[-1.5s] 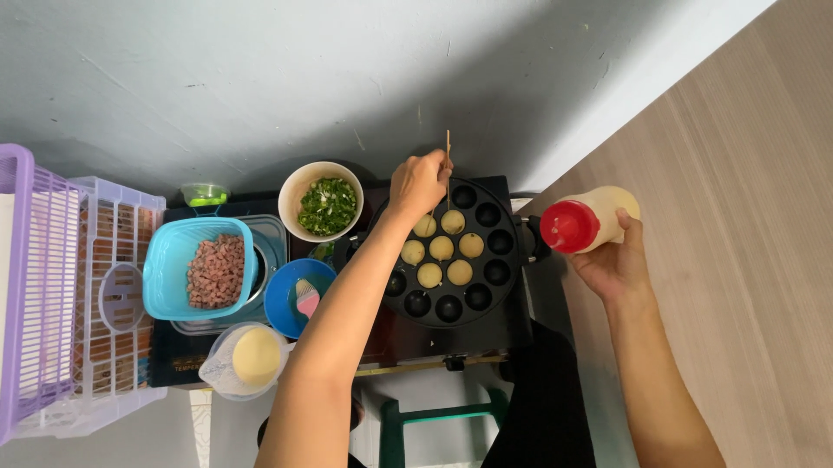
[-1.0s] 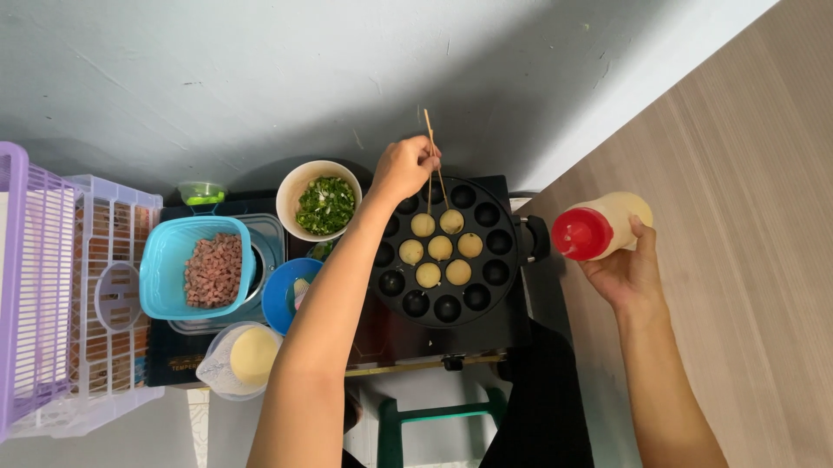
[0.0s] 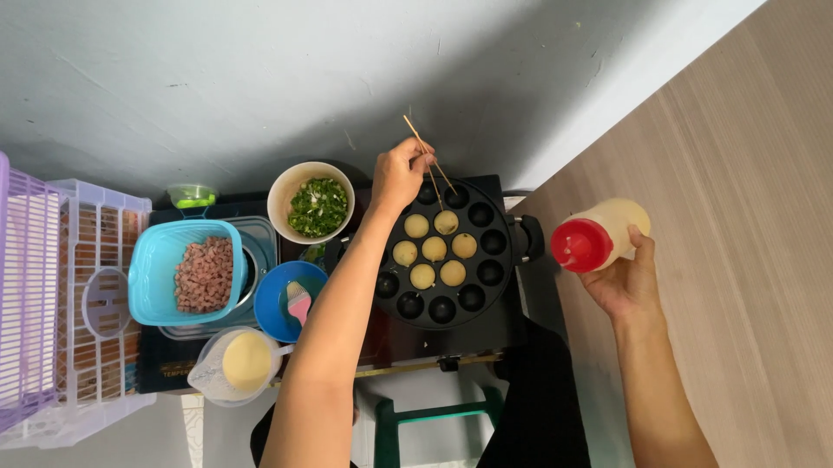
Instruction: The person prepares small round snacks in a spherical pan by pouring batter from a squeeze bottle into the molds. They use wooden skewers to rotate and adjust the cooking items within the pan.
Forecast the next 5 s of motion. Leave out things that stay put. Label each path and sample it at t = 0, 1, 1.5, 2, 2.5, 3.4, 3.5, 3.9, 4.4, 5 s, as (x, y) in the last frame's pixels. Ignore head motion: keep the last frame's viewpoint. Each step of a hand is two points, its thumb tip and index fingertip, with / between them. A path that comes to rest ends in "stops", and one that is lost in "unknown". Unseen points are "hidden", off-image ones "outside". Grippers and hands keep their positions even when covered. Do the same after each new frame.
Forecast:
squeeze bottle with red cap: (600, 235) (595, 235) (583, 226) (547, 198) (535, 190) (530, 191) (535, 192) (556, 195) (515, 314) (362, 371)
wooden skewer: (432, 159) (435, 164) (439, 184) (389, 188) (376, 183) (379, 182) (388, 184) (443, 216) (450, 201) (460, 191)
wooden skewer: (431, 173) (432, 177) (438, 196) (396, 197) (386, 193) (388, 192) (397, 193) hidden hidden hidden
left hand: (431, 156)/(433, 154) (434, 166)/(436, 163) (441, 186)/(441, 185) (385, 189)/(387, 185) (369, 184)/(370, 180) (374, 183)/(377, 180) (385, 184)/(388, 181) (443, 211)/(449, 211) (455, 206)/(449, 213) (453, 200)/(451, 207)
right hand: (627, 224)/(596, 228) (624, 225)/(592, 228) (612, 216)/(584, 220) (569, 184)/(550, 193) (543, 173)/(549, 181) (546, 172)/(544, 184) (552, 172)/(545, 184) (585, 182)/(562, 192) (540, 297)/(509, 302) (358, 338)/(340, 359)

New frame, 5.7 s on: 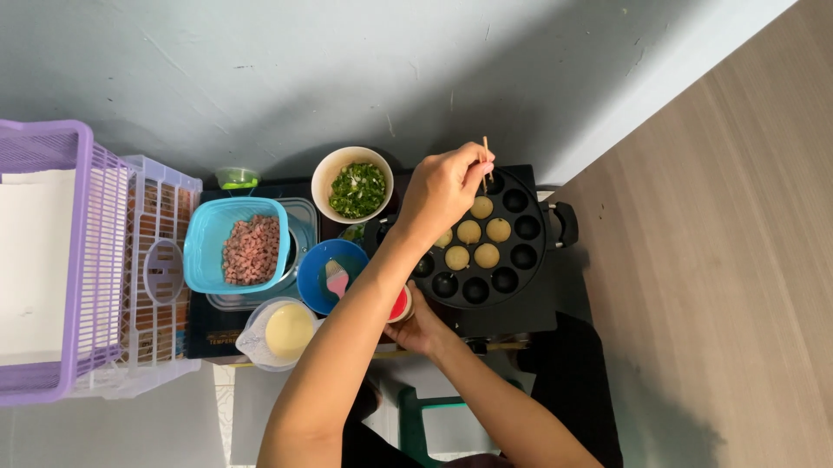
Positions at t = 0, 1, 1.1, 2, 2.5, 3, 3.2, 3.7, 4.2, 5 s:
wooden skewer: (485, 153) (479, 237) (479, 244) (453, 256) (452, 258) (454, 255) (454, 254) (459, 257) stops
wooden skewer: (484, 181) (547, 266) (564, 245) (541, 246) (543, 247) (550, 246) (568, 235) (564, 237) (559, 242) (557, 258)
left hand: (487, 165)/(485, 169) (500, 256)/(511, 257) (478, 249)/(482, 245) (445, 265)/(447, 254) (443, 267)/(445, 257) (442, 264)/(446, 254) (444, 264)/(448, 254) (448, 267)/(452, 257) stops
right hand: (410, 281)/(386, 299) (532, 260)/(524, 255) (572, 244)/(557, 240) (553, 247)/(537, 243) (552, 247)/(536, 244) (565, 246)/(548, 245) (590, 238)/(572, 237) (583, 240)/(566, 239) (577, 242)/(561, 242) (582, 260)/(563, 260)

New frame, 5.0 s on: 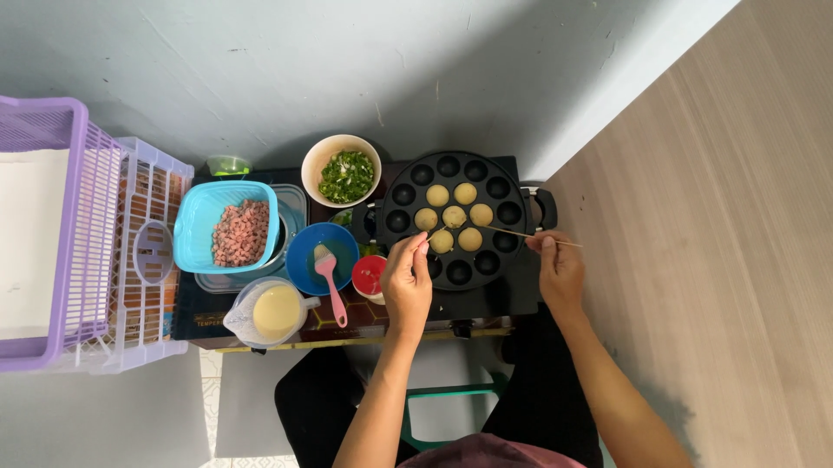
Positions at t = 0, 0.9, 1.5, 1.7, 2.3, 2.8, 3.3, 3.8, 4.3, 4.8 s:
wooden skewer: (435, 234) (430, 243) (427, 246) (425, 245) (413, 252) (407, 251) stops
wooden skewer: (531, 235) (524, 248) (518, 255) (514, 255) (493, 254) (486, 255) (487, 253) (485, 249) (490, 251) (485, 260)
left hand: (424, 244)/(427, 233) (420, 252)/(423, 241) (417, 253)/(421, 242) (416, 251)/(420, 240) (404, 253)/(409, 246) (398, 252)/(401, 245) stops
right hand: (554, 237)/(537, 238) (541, 253)/(527, 252) (533, 258)/(518, 256) (529, 257)/(514, 257) (492, 254)/(481, 254) (490, 256)/(476, 254) (489, 251)/(477, 249) (495, 252)/(482, 250) (494, 250)/(481, 251) (491, 259)/(479, 261)

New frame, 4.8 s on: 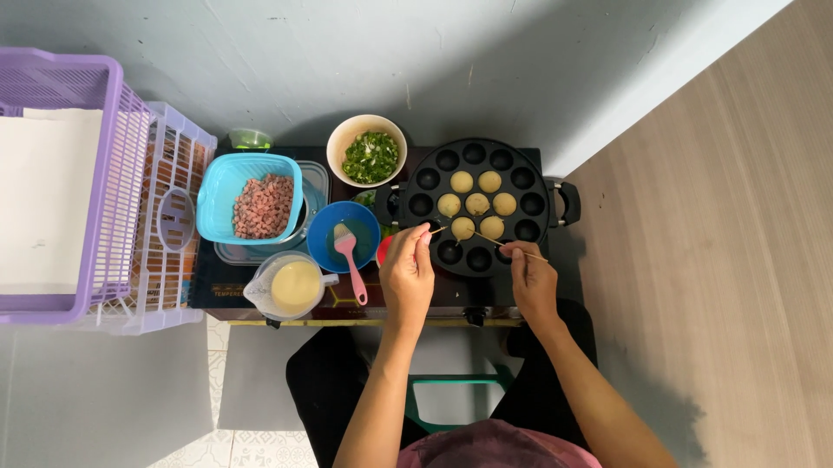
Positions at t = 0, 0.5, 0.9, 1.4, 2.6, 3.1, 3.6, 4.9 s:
wooden skewer: (435, 230) (435, 232) (434, 232) (427, 231) (423, 215) (424, 211) (427, 209) (414, 319)
wooden skewer: (512, 248) (511, 247) (515, 248) (516, 250) (497, 217) (507, 209) (494, 208) (446, 357)
left hand: (427, 235)/(430, 226) (426, 234)/(430, 227) (428, 233)/(431, 226) (418, 233)/(421, 225) (414, 220)/(417, 212) (413, 219)/(416, 210) (419, 216)/(422, 208) (424, 322)/(428, 310)
right hand: (518, 248)/(505, 249) (531, 246)/(515, 246) (536, 247)/(521, 249) (531, 251)/(516, 250) (504, 217)/(488, 219) (516, 207)/(500, 206) (506, 207)/(492, 209) (424, 336)/(424, 331)

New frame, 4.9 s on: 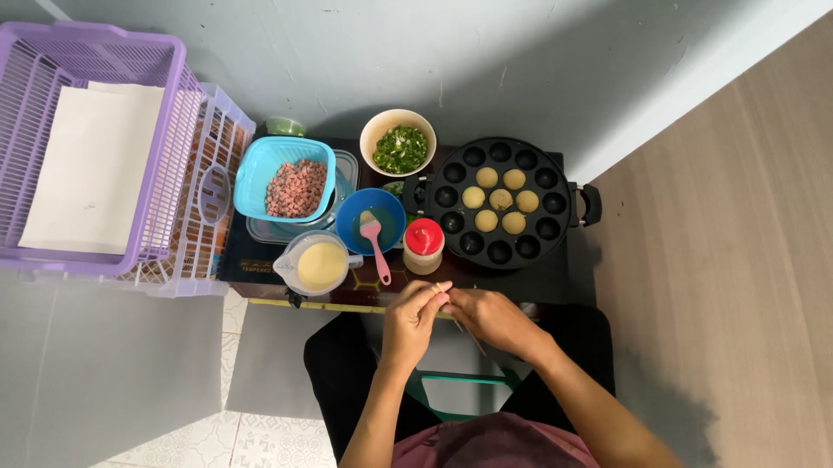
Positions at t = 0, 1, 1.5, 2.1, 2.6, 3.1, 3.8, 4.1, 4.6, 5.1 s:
squeeze bottle with red cap: (423, 246) (418, 249) (544, 334) (630, 268) (637, 268) (633, 242) (631, 225) (630, 225) (635, 228) (638, 229)
wooden skewer: (440, 290) (356, 273) (452, 220) (521, 203) (505, 202) (528, 210) (531, 204) (518, 192) (524, 199) (516, 195)
wooden skewer: (467, 331) (352, 284) (441, 241) (499, 233) hidden hidden hidden hidden hidden hidden
left hand: (449, 293)/(454, 283) (337, 275)/(344, 267) (426, 223)/(427, 216) (506, 202)/(510, 196) (499, 201)/(502, 199) (521, 211)/(523, 210) (522, 208)/(525, 206) (512, 186)/(510, 188) (518, 193)/(517, 191) (511, 192)/(510, 194)
right hand: (447, 309)/(447, 306) (426, 231)/(411, 238) (563, 314)/(518, 325) (660, 255)/(626, 259) (665, 259)/(632, 260) (663, 230)/(631, 231) (663, 212)/(628, 215) (662, 212)/(628, 215) (667, 217)/(633, 220) (668, 218)/(634, 221)

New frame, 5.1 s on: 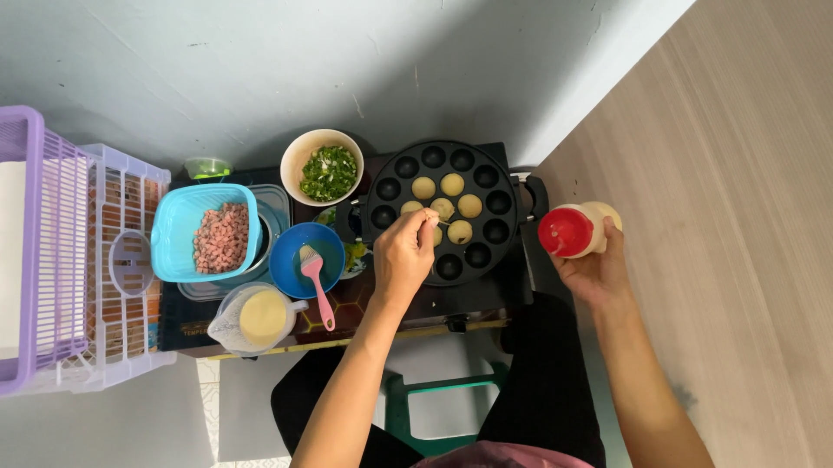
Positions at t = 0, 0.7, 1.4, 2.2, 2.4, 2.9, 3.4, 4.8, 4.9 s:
wooden skewer: (441, 220) (430, 214) (415, 204) (411, 204) (410, 207) (405, 214) (407, 210) (428, 204) (426, 205)
wooden skewer: hidden (427, 259) (409, 236) (406, 234) (409, 238) (404, 246) (406, 238) (429, 246) (430, 247)
left hand: (435, 218)/(435, 219) (420, 208)/(420, 208) (399, 195)/(400, 196) (389, 195)/(394, 194) (387, 198)/(391, 195) (376, 207)/(381, 204) (377, 199)/(383, 198) (419, 196)/(419, 201) (416, 195)/(416, 202)

